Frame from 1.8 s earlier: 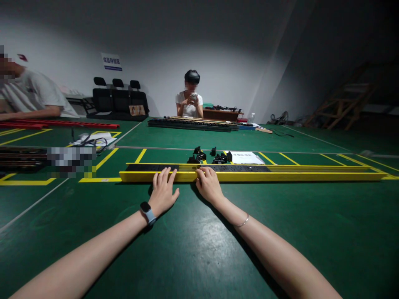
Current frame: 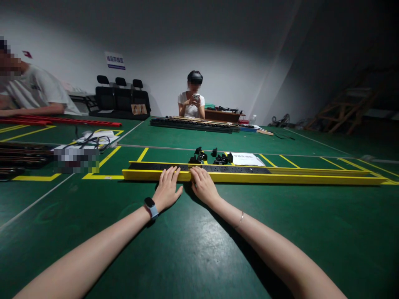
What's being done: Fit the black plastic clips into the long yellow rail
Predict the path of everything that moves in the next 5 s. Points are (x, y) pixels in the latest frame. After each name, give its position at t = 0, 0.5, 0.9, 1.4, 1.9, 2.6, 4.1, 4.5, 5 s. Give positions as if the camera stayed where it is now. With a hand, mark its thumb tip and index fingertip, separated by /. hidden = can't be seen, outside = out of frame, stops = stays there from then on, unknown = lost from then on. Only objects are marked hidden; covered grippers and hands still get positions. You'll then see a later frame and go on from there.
long yellow rail: (249, 175) (249, 175) (249, 175) (249, 175) (249, 175) (249, 175) (266, 175) stops
left hand: (181, 185)/(181, 169) (173, 184)/(172, 168) (174, 184)/(172, 168) (174, 184)/(173, 168) stops
right hand: (194, 182)/(188, 170) (179, 182)/(173, 170) (182, 178)/(178, 170) (180, 181)/(175, 170) (178, 179)/(180, 171) (179, 178)/(181, 170) (192, 181)/(189, 169) (179, 183)/(177, 168) (184, 181)/(182, 168)

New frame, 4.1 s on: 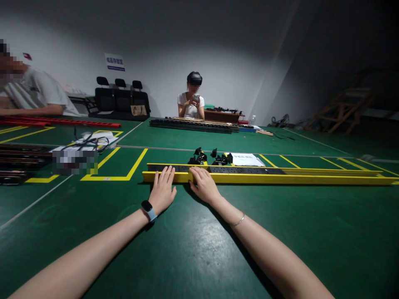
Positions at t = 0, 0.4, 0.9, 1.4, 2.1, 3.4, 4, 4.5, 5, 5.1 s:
right hand: (192, 182)/(189, 170) (179, 184)/(177, 168) (184, 182)/(182, 168) (182, 181)/(177, 170) (183, 179)/(183, 172) (182, 181)/(180, 170) (180, 181)/(180, 170) stops

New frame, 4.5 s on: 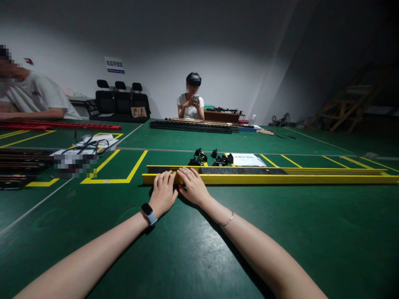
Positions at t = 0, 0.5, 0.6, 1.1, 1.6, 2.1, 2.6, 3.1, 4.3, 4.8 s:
left hand: (175, 188)/(176, 173) (175, 188)/(176, 174) (175, 188)/(176, 174) (175, 188)/(177, 174) (176, 187)/(177, 173) (176, 186)/(174, 172) (173, 186)/(171, 169) (174, 188)/(176, 171) (172, 186)/(169, 169) (172, 186)/(169, 170)
right hand: (180, 186)/(177, 172) (179, 186)/(176, 173) (180, 185)/(177, 172) (180, 186)/(176, 173) (181, 184)/(179, 172) (183, 181)/(183, 169) (183, 182)/(178, 179) (180, 187)/(177, 188) (180, 185)/(178, 182) (181, 182)/(182, 179)

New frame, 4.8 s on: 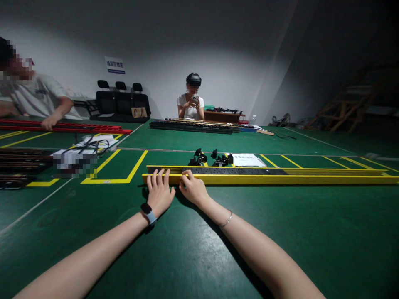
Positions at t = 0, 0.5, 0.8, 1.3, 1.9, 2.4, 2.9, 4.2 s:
black plastic clip: (194, 162) (194, 162) (194, 162) (194, 162) (194, 162) (194, 162) (188, 159) (185, 186)
left hand: (172, 186)/(169, 170) (174, 186)/(173, 170) (173, 185)/(170, 169) (177, 186)/(178, 171) (179, 190)/(182, 173) (178, 188)/(180, 174) (177, 187)/(180, 177) (183, 192)/(184, 181)
right hand: (181, 182)/(182, 179) (182, 183)/(182, 179) (182, 183)/(182, 179) (182, 183)/(181, 178) (191, 169)/(189, 162) (193, 165)/(193, 156) (186, 161)/(189, 154) (184, 194)/(184, 177)

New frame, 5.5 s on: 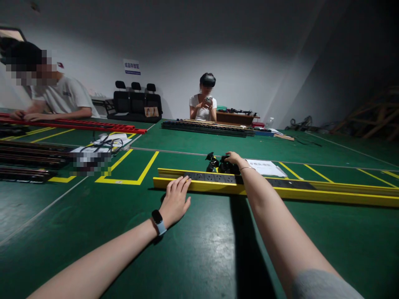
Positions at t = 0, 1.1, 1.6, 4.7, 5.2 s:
black plastic clip: (227, 159) (194, 202) (156, 168) hidden (150, 178)
left hand: (189, 196)/(192, 180) (194, 204)/(195, 191) (157, 164)/(154, 159) unknown
right hand: (224, 153)/(226, 151) (201, 209)/(203, 205) (200, 210)/(200, 203) (198, 213)/(197, 209) (198, 212)/(197, 210)

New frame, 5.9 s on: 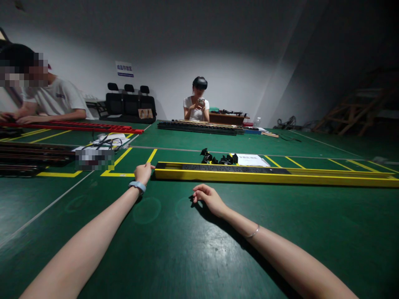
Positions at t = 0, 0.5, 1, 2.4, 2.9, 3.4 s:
black plastic clip: (234, 159) (234, 159) (234, 159) (234, 158) (222, 153) (205, 173)
left hand: (149, 165)/(154, 168) (152, 164)/(157, 168) (167, 168)/(164, 171) (158, 163)/(159, 163) (159, 163)/(159, 164) (166, 160)/(168, 159)
right hand: (196, 192)/(195, 191) (196, 192)/(195, 191) (196, 192)/(195, 191) (230, 154)/(231, 154) (224, 158)/(224, 146) (206, 182)/(210, 170)

